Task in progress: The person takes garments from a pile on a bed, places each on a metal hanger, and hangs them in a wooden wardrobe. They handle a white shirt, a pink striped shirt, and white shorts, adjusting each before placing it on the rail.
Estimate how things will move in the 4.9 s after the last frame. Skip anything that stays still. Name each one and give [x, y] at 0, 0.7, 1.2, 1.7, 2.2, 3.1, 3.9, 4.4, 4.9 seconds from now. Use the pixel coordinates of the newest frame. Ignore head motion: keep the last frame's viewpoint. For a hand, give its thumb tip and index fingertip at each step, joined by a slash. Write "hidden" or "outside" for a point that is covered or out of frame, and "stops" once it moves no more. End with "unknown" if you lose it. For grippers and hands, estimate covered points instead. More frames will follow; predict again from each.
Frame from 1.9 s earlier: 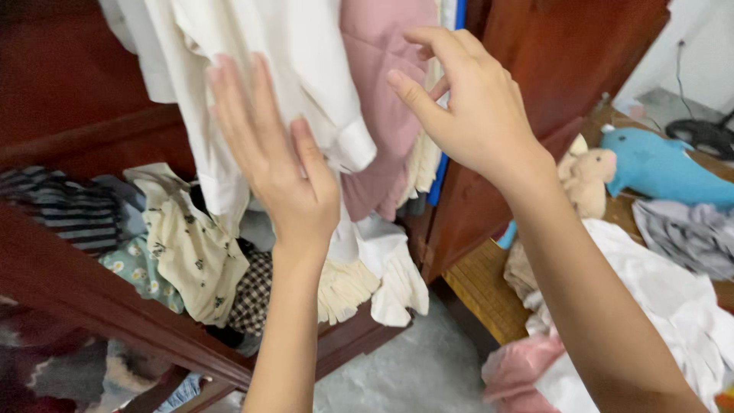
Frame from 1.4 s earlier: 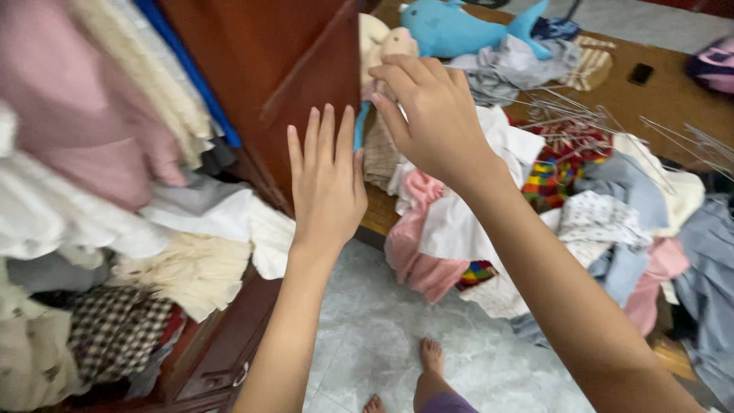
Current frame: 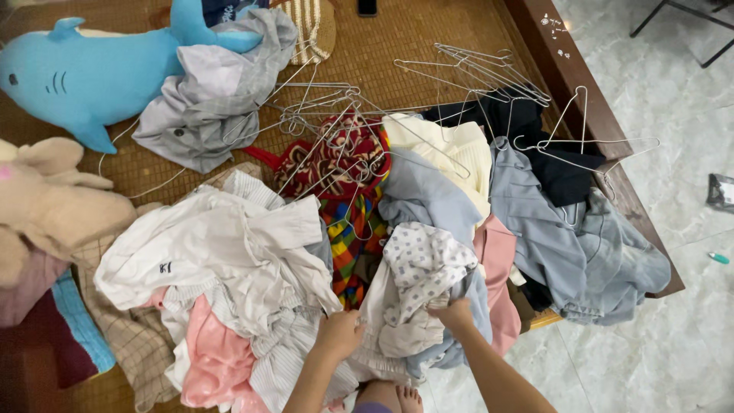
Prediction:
white elastic-waist shorts: [392, 325] [388, 303] [411, 314] [395, 328] [425, 277] [408, 259] [414, 290] [428, 321] [444, 333]
metal wire hanger: [399, 155] [399, 155] [399, 155] [399, 155] [399, 155] [413, 135] [505, 189] [511, 236] [488, 251]
left hand: [364, 327]/[358, 317] [414, 342]/[421, 280] [390, 323]/[388, 311] unknown
right hand: [428, 309]/[446, 303] [428, 298]/[436, 287] [458, 385]/[470, 388] [539, 369]/[536, 354] [485, 221]/[484, 226] [466, 177]/[463, 174] [625, 172]/[603, 184] [648, 194]/[620, 218] [651, 187]/[566, 193]

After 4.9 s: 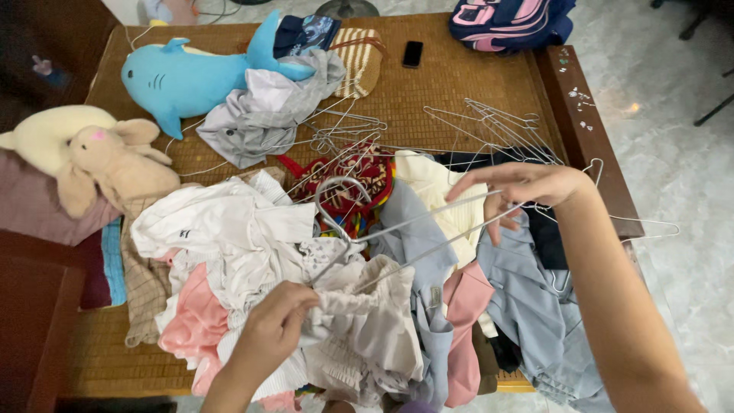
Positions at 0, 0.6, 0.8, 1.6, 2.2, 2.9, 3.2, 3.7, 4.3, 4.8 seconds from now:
white elastic-waist shorts: [365, 327] outside outside outside hidden hidden hidden hidden hidden hidden
metal wire hanger: [384, 239] [229, 277] [23, 291] outside hidden hidden hidden hidden hidden hidden
left hand: [300, 308]/[309, 294] outside outside unknown
right hand: [507, 200]/[456, 201] outside/[273, 379] outside/[238, 394] outside unknown

